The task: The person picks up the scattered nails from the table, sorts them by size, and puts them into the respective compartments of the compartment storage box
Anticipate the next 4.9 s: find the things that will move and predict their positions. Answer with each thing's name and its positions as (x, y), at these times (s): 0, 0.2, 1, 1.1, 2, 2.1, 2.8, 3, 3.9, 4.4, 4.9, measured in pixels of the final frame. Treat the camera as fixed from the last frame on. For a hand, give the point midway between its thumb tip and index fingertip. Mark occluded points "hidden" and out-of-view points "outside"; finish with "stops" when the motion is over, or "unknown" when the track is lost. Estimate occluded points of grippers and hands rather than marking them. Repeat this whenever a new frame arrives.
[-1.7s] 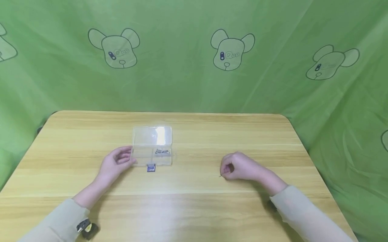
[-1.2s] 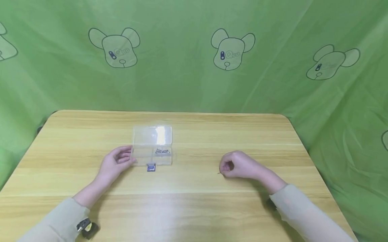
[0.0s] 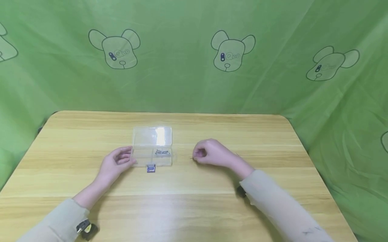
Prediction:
small metal nail: (193, 158) (186, 156) (169, 154) (167, 154) (163, 159) (163, 159) (166, 160) stops
right hand: (204, 158) (198, 156) (180, 154) (179, 154) (174, 157) (174, 158) (178, 156) (183, 154) (212, 152) (227, 150) (238, 149)

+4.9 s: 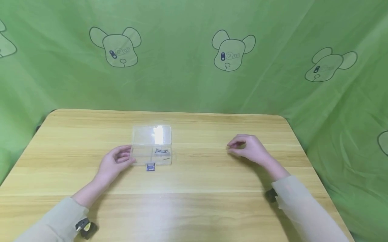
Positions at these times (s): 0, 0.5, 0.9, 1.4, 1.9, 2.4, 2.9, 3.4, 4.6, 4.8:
small metal nail: (237, 155) (237, 155) (237, 155) (237, 155) (238, 154) (237, 155) (228, 150) (213, 147) (177, 145) (172, 145)
right hand: (237, 148) (245, 150) (246, 151) (246, 152) (247, 153) (247, 154) (238, 149) (224, 146) (188, 146) (183, 146)

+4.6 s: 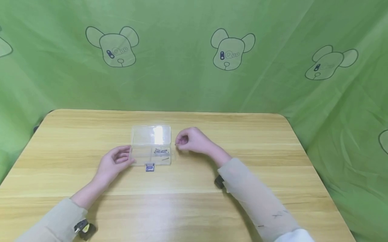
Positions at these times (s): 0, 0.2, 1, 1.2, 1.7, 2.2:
small metal nail: (176, 145) (171, 145) (160, 155) (160, 156) (160, 159) hidden
right hand: (187, 145) (182, 146) (171, 155) (171, 156) (171, 158) unknown

